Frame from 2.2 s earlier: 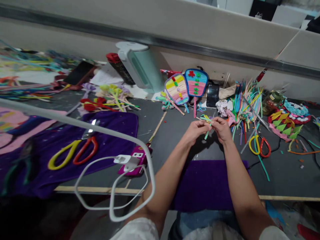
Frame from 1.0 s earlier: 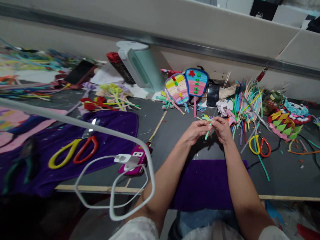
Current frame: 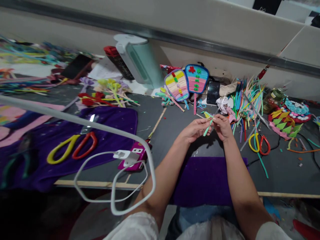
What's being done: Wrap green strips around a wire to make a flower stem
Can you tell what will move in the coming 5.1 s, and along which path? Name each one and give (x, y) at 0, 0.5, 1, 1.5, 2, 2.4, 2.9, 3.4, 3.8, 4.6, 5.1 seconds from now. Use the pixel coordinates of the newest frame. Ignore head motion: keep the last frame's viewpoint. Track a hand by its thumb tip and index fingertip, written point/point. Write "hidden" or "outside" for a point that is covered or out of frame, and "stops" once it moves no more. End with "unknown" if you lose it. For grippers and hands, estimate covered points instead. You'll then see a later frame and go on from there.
right hand: (212, 119)/(213, 120) (212, 118)/(212, 120) (213, 118)/(213, 119) (212, 118)/(213, 120) (213, 117)/(213, 120) (217, 113)/(215, 115) (214, 117)/(214, 119) stops

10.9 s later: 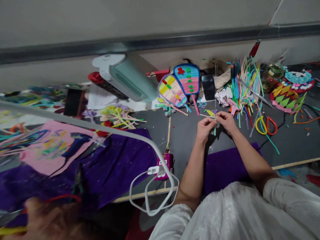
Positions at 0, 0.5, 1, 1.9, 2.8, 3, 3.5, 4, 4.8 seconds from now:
right hand: (215, 118)/(216, 119) (215, 118)/(216, 119) (215, 118)/(216, 120) (216, 118)/(217, 120) (217, 115)/(216, 116) (218, 112)/(217, 115) (217, 115)/(218, 117) (219, 113)/(218, 115) (216, 117)/(215, 117)

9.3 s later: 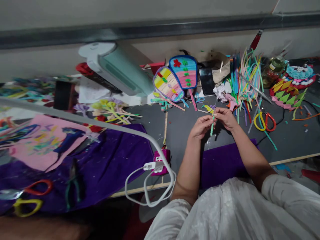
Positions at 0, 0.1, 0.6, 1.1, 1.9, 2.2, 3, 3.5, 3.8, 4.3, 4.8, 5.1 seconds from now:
right hand: (213, 115)/(215, 117) (213, 115)/(215, 117) (213, 112)/(214, 114) (214, 114)/(215, 116) (213, 113)/(214, 114) (213, 113)/(215, 114) (213, 113)/(214, 115) (214, 110)/(213, 111) (217, 108)/(215, 107) (215, 110)/(216, 110) (215, 109)/(215, 111) (215, 108)/(214, 111)

